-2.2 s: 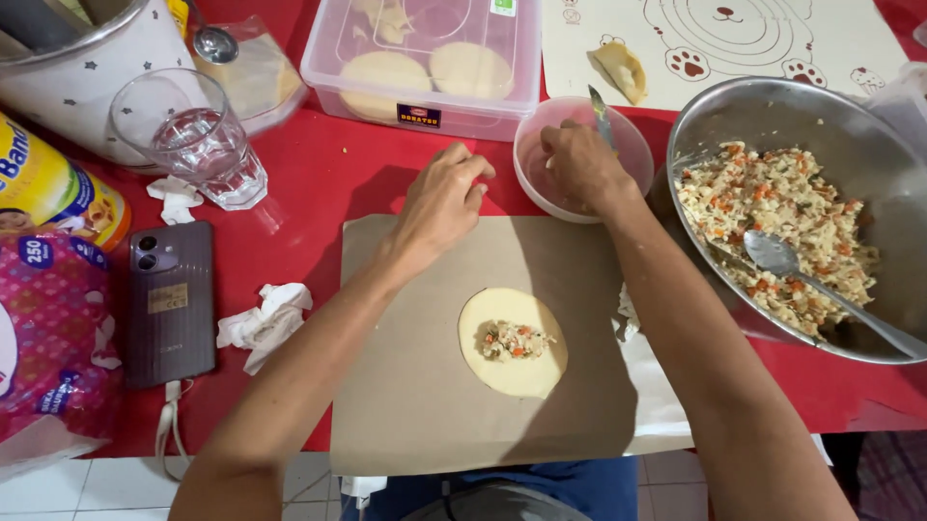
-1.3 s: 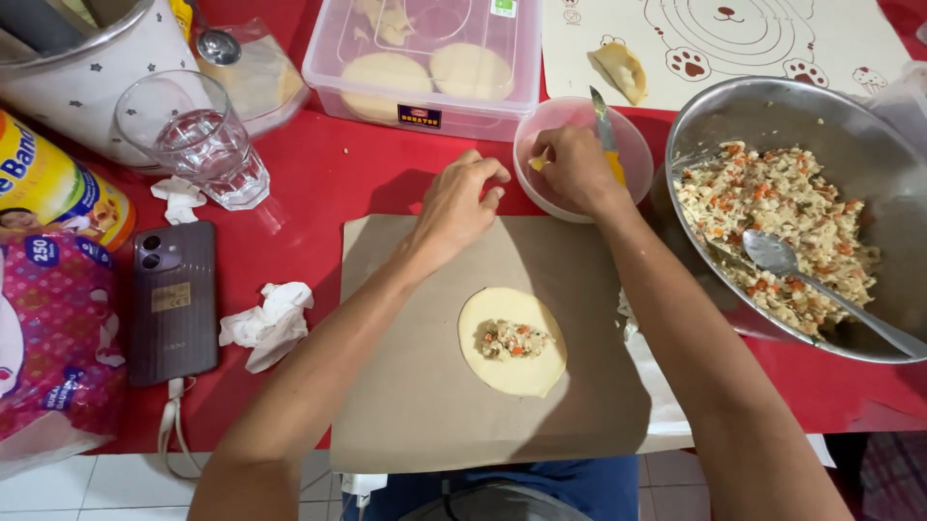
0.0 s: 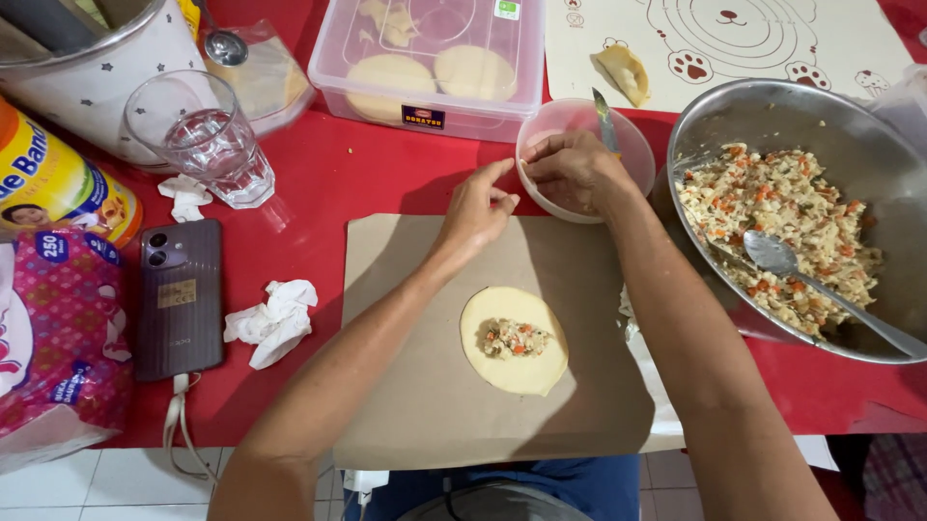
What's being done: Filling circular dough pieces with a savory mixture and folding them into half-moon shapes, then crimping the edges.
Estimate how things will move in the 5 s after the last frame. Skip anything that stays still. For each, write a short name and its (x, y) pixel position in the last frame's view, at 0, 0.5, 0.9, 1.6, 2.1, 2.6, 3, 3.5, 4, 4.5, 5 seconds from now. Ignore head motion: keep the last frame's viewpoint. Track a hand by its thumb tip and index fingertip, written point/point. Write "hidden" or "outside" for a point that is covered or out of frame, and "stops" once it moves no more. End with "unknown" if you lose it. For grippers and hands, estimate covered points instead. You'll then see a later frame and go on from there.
boiled egg slice: (524, 165) (528, 163) (539, 154) (538, 311) (521, 322) (505, 332) (518, 336) (516, 333) (514, 333) (512, 328) (515, 335)
left hand: (514, 197)/(512, 162) (536, 199)/(522, 151) (559, 196)/(536, 137) (504, 338)/(493, 280) (497, 358)/(492, 334) (506, 348)/(495, 323) (506, 342)/(502, 327) (498, 327)/(502, 318) (503, 333)/(498, 315) (503, 335)/(506, 327) (510, 335)/(506, 326)
right hand: (526, 171)/(525, 160) (528, 159)/(529, 148) (541, 148)/(540, 138) (535, 301)/(522, 292) (520, 338)/(503, 332) (515, 340)/(502, 326) (532, 343)/(522, 332) (526, 341)/(516, 323) (525, 342)/(514, 326) (525, 337)/(513, 335) (530, 338)/(522, 335)

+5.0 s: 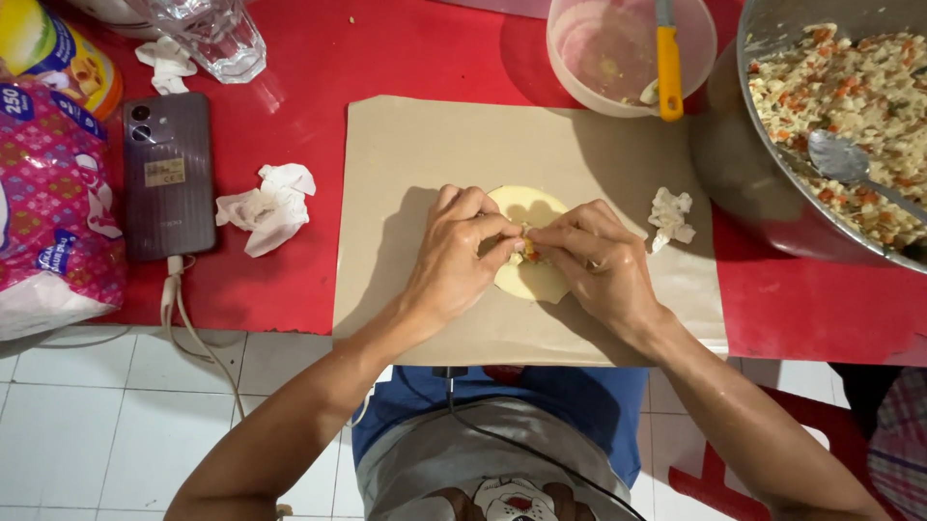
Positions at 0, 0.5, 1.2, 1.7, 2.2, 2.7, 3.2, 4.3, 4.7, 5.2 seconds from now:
small crumpled white tissue: (671, 217) (671, 217) (674, 224) (676, 227) (677, 205) (693, 236) (670, 210) (700, 226) stops
left hand: (520, 244)/(516, 234) (524, 235)/(527, 218) (654, 224)/(661, 217) (634, 207)/(657, 172) (652, 226)/(644, 238) (676, 238)/(681, 235) (591, 181)/(611, 153) (506, 211)/(504, 201) (515, 220)/(516, 218) (520, 207)/(522, 212)
right hand: (541, 247)/(533, 242) (578, 232)/(568, 219) (678, 233)/(679, 221) (684, 240)/(681, 219) (674, 220)/(676, 206) (697, 242)/(704, 225) (702, 235)/(684, 208) (527, 201)/(526, 190) (544, 306)/(547, 296) (552, 296)/(538, 289)

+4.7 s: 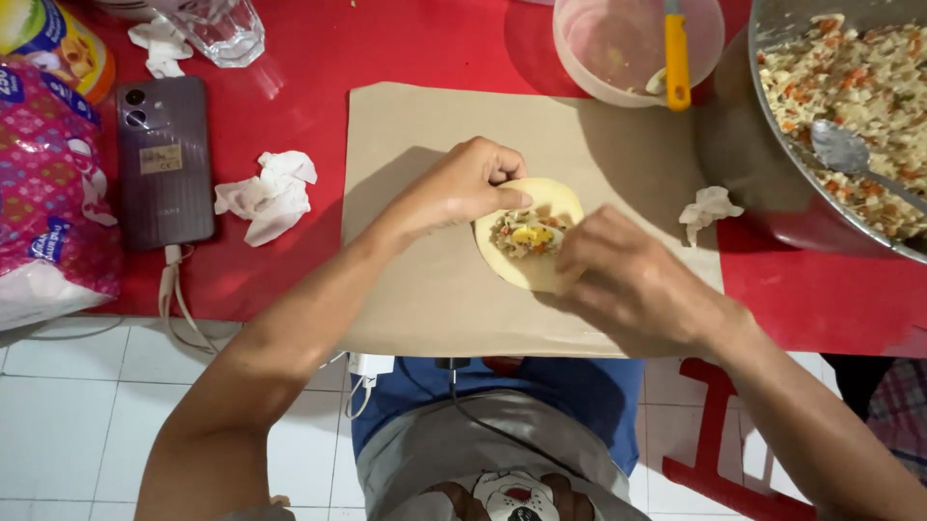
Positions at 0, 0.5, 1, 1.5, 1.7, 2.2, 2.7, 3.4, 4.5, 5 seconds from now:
round dough wrapper with filling: (529, 234) (534, 232) (532, 228) (529, 242) (532, 243) (540, 242) (554, 250) (564, 245) (569, 249) (579, 251)
left hand: (523, 206)/(524, 204) (529, 193)/(530, 198) (522, 194)/(528, 200) (533, 213)/(552, 219) (534, 242)/(542, 239) (533, 250)/(549, 227) (541, 263)/(562, 224) (551, 250)/(560, 233) (559, 258)/(565, 233) (557, 246)/(568, 235)
right hand: (554, 294)/(558, 284) (563, 284)/(548, 276) (549, 283)/(541, 263) (547, 241)/(543, 233) (548, 231)/(543, 223) (551, 228)/(549, 218) (562, 237)/(563, 223) (567, 232)/(572, 227) (581, 236)/(579, 235) (600, 236)/(588, 221)

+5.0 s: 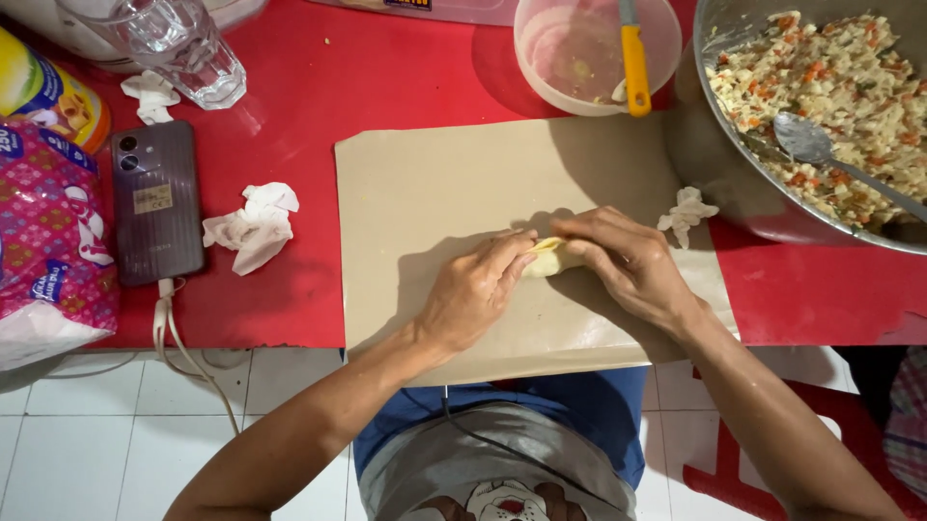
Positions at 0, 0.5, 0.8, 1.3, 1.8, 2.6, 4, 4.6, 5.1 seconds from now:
round dough wrapper with filling: (542, 259) (541, 262) (544, 260) (536, 260) (521, 261) hidden (550, 260) stops
left hand: (530, 255)/(539, 244) (539, 276)/(540, 232) (541, 270)/(548, 242) (542, 271)/(545, 212) (530, 274)/(536, 200) (529, 273)/(533, 169) (559, 273)/(564, 237) (558, 260)/(562, 243) (558, 262)/(568, 247)
right hand: (567, 243)/(555, 229) (550, 252)/(548, 247) (559, 251)/(551, 238) (551, 255)/(543, 232) (526, 254)/(523, 251) (505, 268)/(506, 264) (575, 250)/(570, 246) (576, 263)/(571, 242) (570, 258)/(573, 250)

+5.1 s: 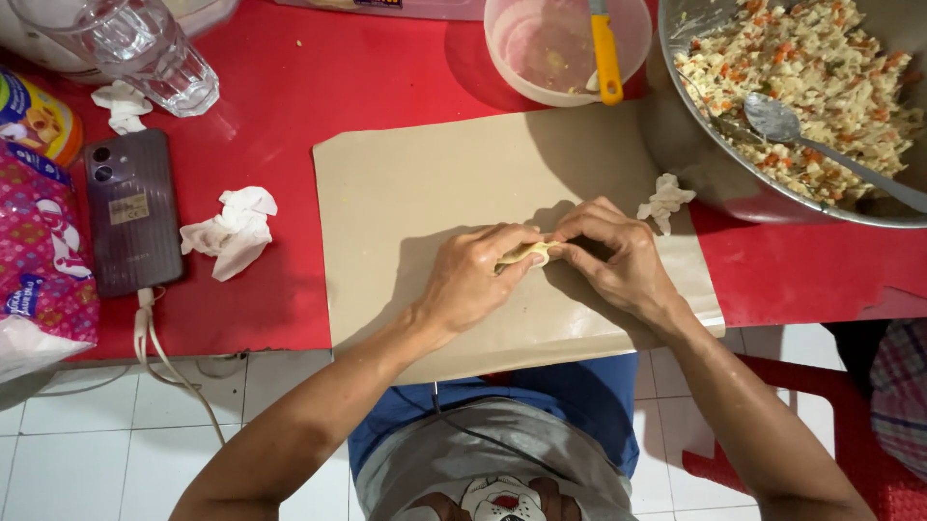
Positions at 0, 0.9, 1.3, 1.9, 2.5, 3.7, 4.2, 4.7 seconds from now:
round dough wrapper with filling: (530, 253) (523, 251) (514, 253) (506, 255) (498, 257) (514, 255) (519, 254) (522, 255)
left hand: (536, 254)/(545, 239) (537, 263)/(548, 206) (500, 285)/(500, 221) (485, 270)/(481, 227) (484, 263)/(488, 253) (505, 264)/(514, 239) (525, 275)/(528, 220) (536, 292)/(532, 183)
right hand: (549, 250)/(551, 242) (541, 245)/(535, 243) (547, 243)/(542, 229) (481, 262)/(481, 257) (496, 259)/(495, 251) (547, 258)/(543, 233) (543, 255)/(541, 241) (540, 255)/(540, 236)

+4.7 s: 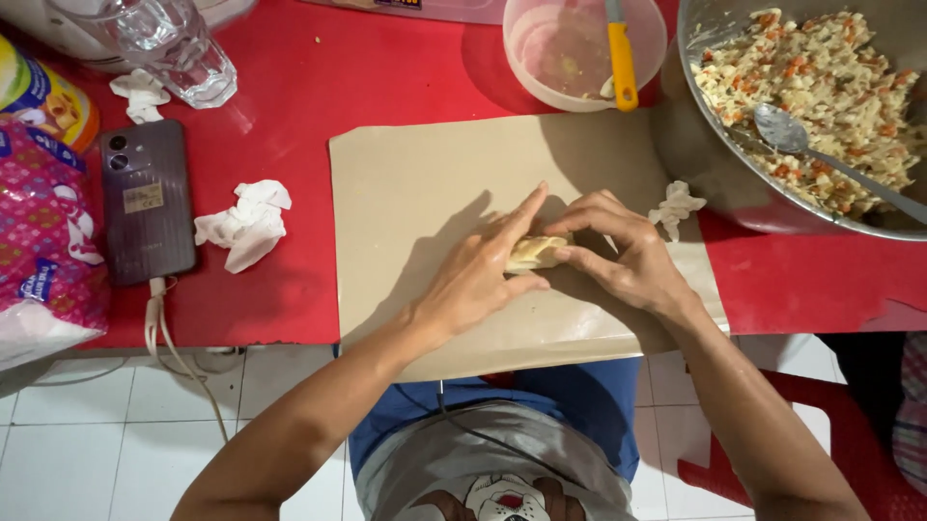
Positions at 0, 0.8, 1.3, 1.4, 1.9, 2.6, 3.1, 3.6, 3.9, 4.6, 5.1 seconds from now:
round dough wrapper with filling: (535, 253) (529, 250) (543, 247) (545, 247) (534, 251) (478, 233) outside outside outside outside outside
left hand: (546, 291)/(547, 183) (521, 271)/(529, 192) (541, 267)/(543, 191) (544, 267)/(545, 193) (532, 296)/(530, 188) (462, 125)/(480, 148) (474, 158)/(496, 162) (489, 189)/(478, 158) (490, 189)/(480, 154) (435, 26)/outside outside
right hand: (553, 254)/(553, 235) (565, 255)/(561, 240) (563, 257)/(562, 240) (566, 252)/(564, 239) (532, 287)/(525, 233) (532, 250)/(507, 215) outside outside outside outside outside

